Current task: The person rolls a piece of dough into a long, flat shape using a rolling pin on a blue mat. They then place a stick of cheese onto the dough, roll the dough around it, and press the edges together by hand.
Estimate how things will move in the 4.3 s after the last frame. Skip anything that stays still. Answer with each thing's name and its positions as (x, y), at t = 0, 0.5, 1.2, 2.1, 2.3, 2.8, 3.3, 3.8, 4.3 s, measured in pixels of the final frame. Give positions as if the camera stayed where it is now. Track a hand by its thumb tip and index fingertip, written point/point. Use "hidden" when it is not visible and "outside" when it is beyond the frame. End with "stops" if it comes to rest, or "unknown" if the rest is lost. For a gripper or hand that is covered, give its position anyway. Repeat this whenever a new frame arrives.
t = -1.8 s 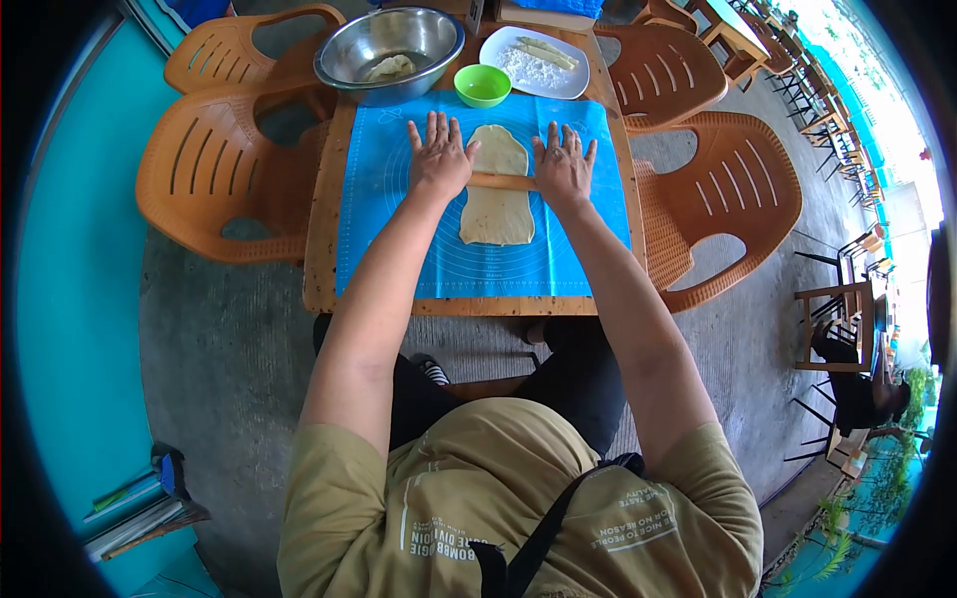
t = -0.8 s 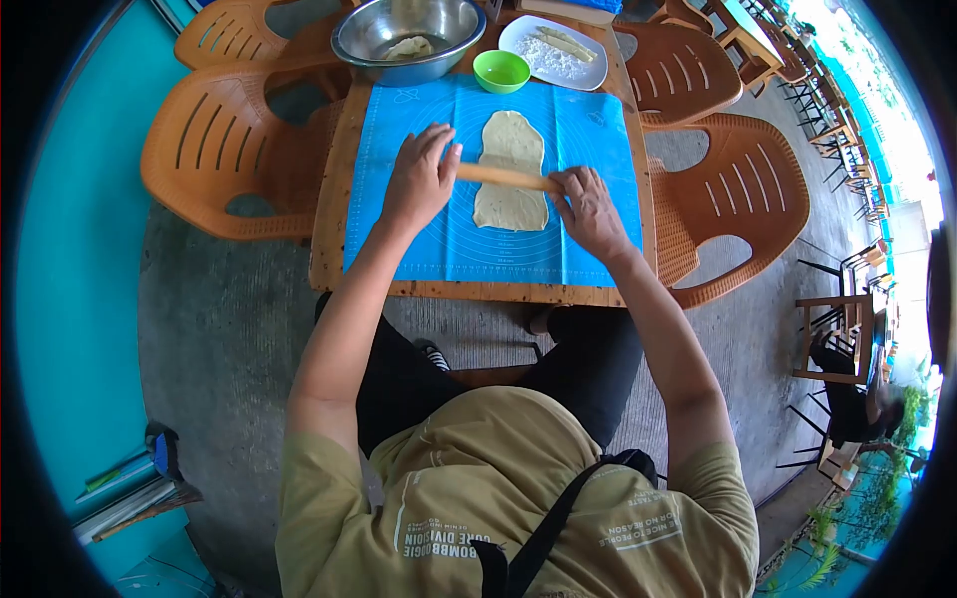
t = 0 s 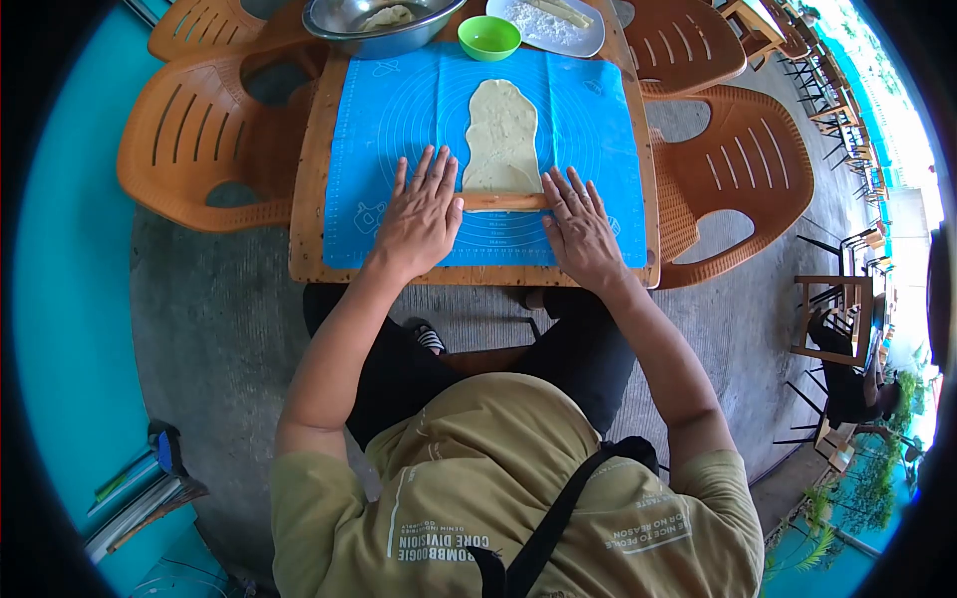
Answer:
wooden rolling pin: (502, 202) (501, 215) (506, 246) (512, 214) (511, 219) (511, 231) (518, 206) (513, 172) (524, 150)
left hand: (456, 195)/(449, 151) (457, 224)/(453, 173) (447, 254)/(457, 228) (459, 240)/(460, 194) (456, 251)/(461, 205) (465, 258)/(461, 223) (482, 228)/(461, 178) (484, 146)/(463, 111) (487, 100)/(467, 65)
right hand: (547, 212)/(548, 170) (552, 237)/(551, 192) (564, 253)/(559, 227) (563, 238)/(564, 195) (565, 248)/(564, 207) (567, 243)/(563, 225) (543, 228)/(555, 185) (542, 155)/(554, 123) (520, 165)/(530, 125)

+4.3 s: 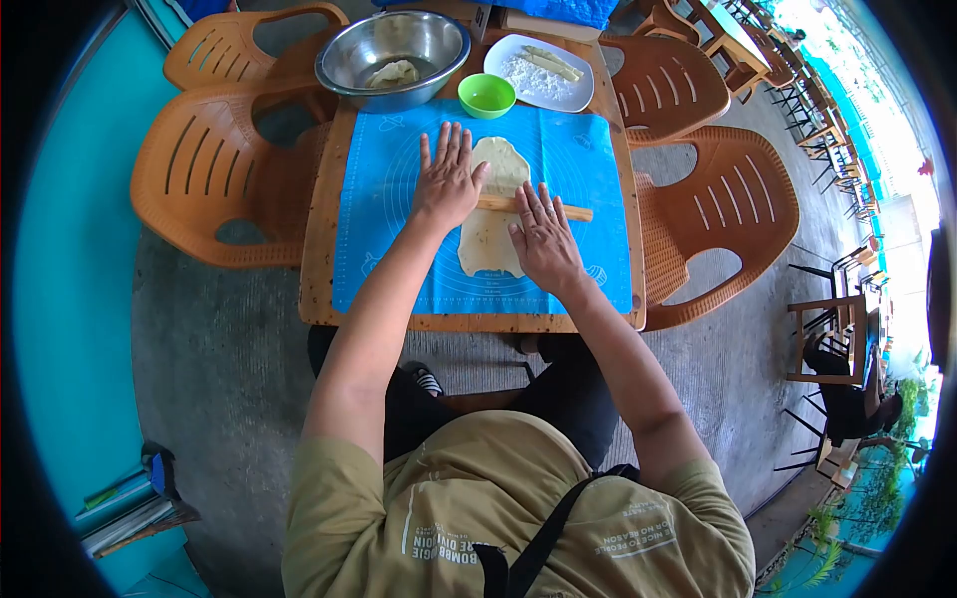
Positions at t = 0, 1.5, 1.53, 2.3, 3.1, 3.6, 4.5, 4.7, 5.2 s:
wooden rolling pin: (517, 206) (516, 156) (515, 156) (513, 144) (513, 135) (508, 128) (507, 128) (509, 121) (504, 186)
left hand: (483, 159)/(466, 125) (468, 168)/(462, 137) (469, 166)/(462, 135) (472, 141)/(460, 111) (469, 129)/(443, 91) (461, 137)/(458, 106) (455, 138)/(459, 116) (458, 125)/(459, 105) (448, 189)/(452, 167)
right hand: (514, 221)/(523, 183) (525, 162)/(533, 133) (525, 162)/(533, 133) (523, 132)/(541, 117) (521, 119)/(539, 116) (520, 110)/(539, 112) (558, 132)/(556, 117) (559, 129)/(560, 114) (560, 196)/(560, 178)

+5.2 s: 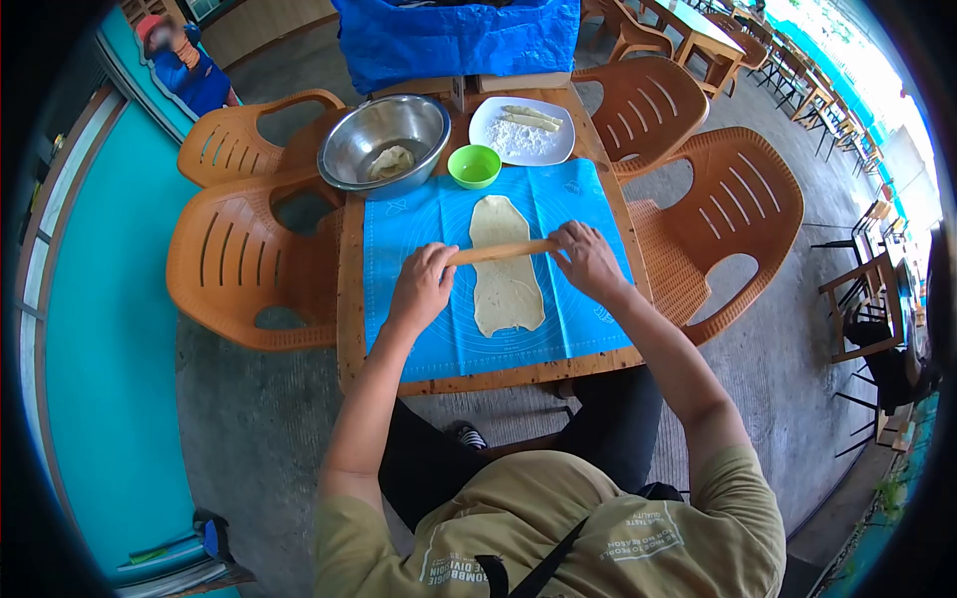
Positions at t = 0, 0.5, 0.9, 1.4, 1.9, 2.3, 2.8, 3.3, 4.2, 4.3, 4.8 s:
wooden rolling pin: (502, 251) (532, 243) (530, 245) (526, 243) (529, 240) (535, 238) (542, 232) (549, 226) (531, 253) (535, 253) (549, 247)
left hand: (453, 263)/(453, 244) (457, 248)/(450, 225) (479, 252)/(474, 231) (507, 239)/(498, 214) (526, 220)/(506, 207) (533, 219)/(518, 200) (551, 210)/(538, 179) (538, 190)/(539, 176) (510, 247)/(519, 223) (512, 242)/(523, 219) (526, 215)/(532, 193)
right hand: (556, 250)/(553, 233) (578, 255)/(578, 240) (568, 275)/(575, 272) (555, 269)/(558, 259) (554, 268)/(550, 245) (554, 261)/(552, 238) (556, 260)/(562, 234) (564, 250)/(565, 226) (549, 282)/(546, 253) (554, 279)/(554, 250) (561, 265)/(565, 242)

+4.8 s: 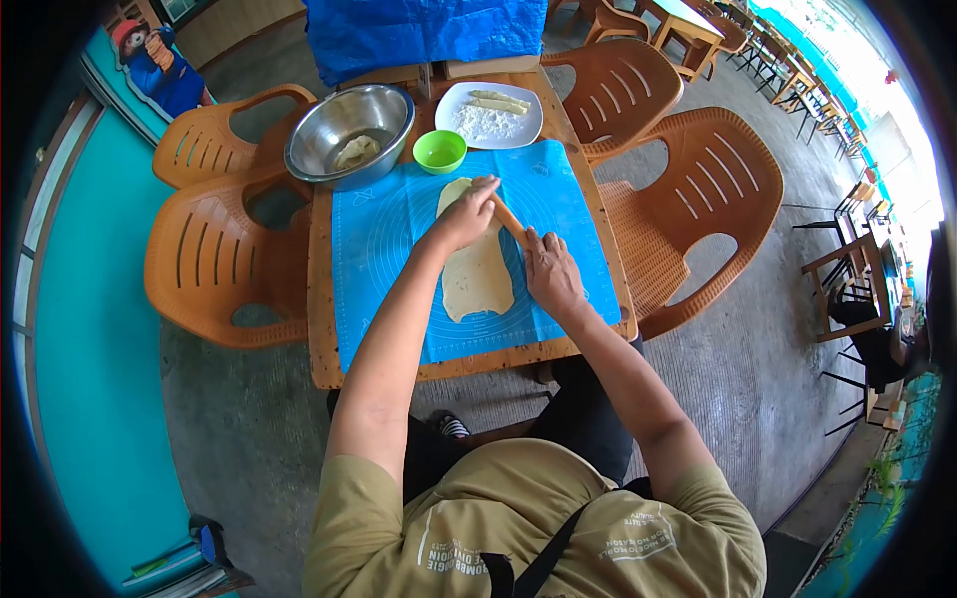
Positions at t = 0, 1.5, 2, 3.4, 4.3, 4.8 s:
wooden rolling pin: (516, 229) (520, 247) (500, 273) (485, 258) (462, 275) (455, 283)
left hand: (492, 198)/(497, 175) (510, 215)/(516, 199) (476, 264)/(485, 236) (452, 314)/(447, 294) (497, 398)/(496, 361) (486, 405)/(482, 372)
right hand: (528, 247)/(532, 224) (533, 277)/(536, 256) (516, 307)/(516, 273) (491, 289)/(490, 252) (418, 289)/(433, 244) (418, 280)/(435, 236)

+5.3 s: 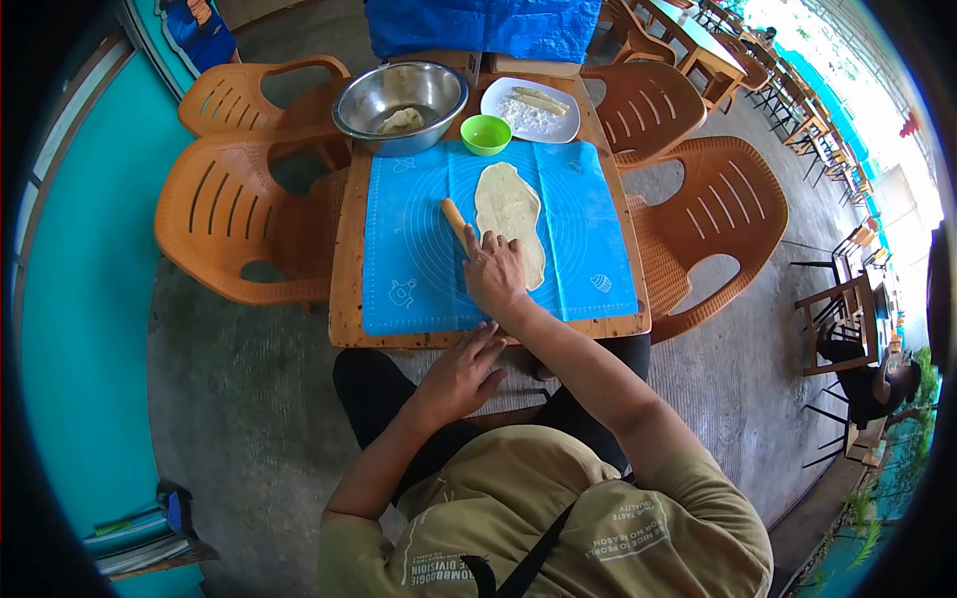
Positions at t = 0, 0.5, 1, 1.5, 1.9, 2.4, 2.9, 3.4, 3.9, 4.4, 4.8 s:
wooden rolling pin: (474, 251) (530, 236) (537, 216) (544, 197) (539, 194) (543, 188) (495, 213) (447, 198) (441, 180) stops
left hand: (502, 371)/(502, 339) (495, 343)/(486, 314) (493, 334)/(485, 309) unknown
right hand: (469, 256)/(472, 223) (528, 234)/(521, 219) (524, 201)/(538, 176) (546, 157)/(564, 145) (561, 205)/(565, 192) (574, 203)/(572, 189) (513, 230)/(517, 237) (451, 229)/(465, 208) (560, 268)/(560, 254) (539, 290)/(541, 272) (537, 285)/(539, 271)

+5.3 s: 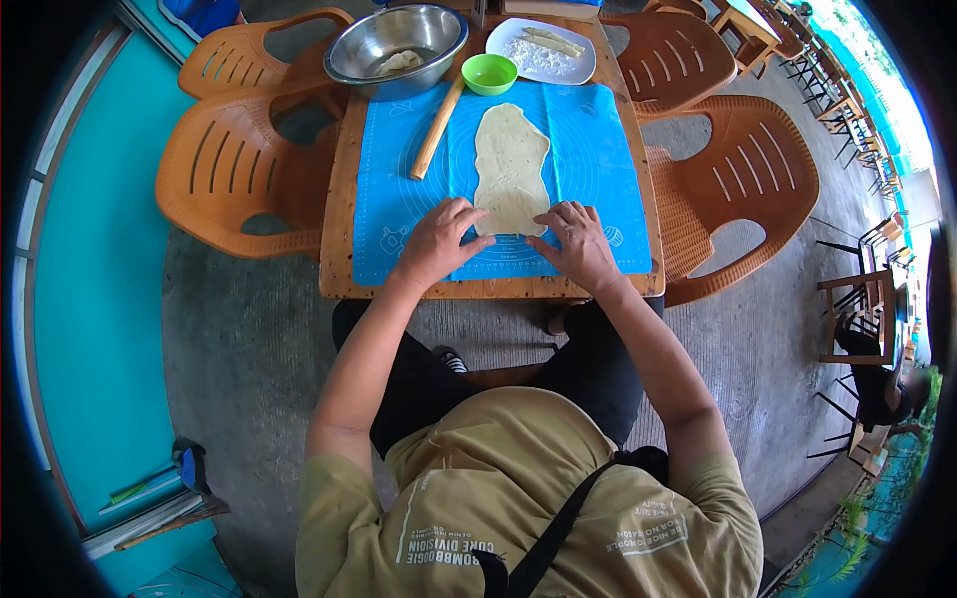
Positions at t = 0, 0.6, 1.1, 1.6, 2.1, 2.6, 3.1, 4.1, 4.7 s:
left hand: (486, 232)/(480, 209) (491, 233)/(484, 209) (497, 229)/(492, 207) (497, 221)/(491, 201) (494, 217)/(490, 199) (485, 222)/(484, 201) (481, 214)/(476, 194) (488, 204)/(482, 191) (508, 246)/(506, 213)
right hand: (534, 235)/(540, 218) (533, 233)/(539, 215) (525, 231)/(532, 210) (516, 225)/(525, 206) (509, 223)/(520, 206) (536, 223)/(544, 202) (543, 215)/(552, 194) (529, 206)/(541, 182) (535, 222)/(538, 205)

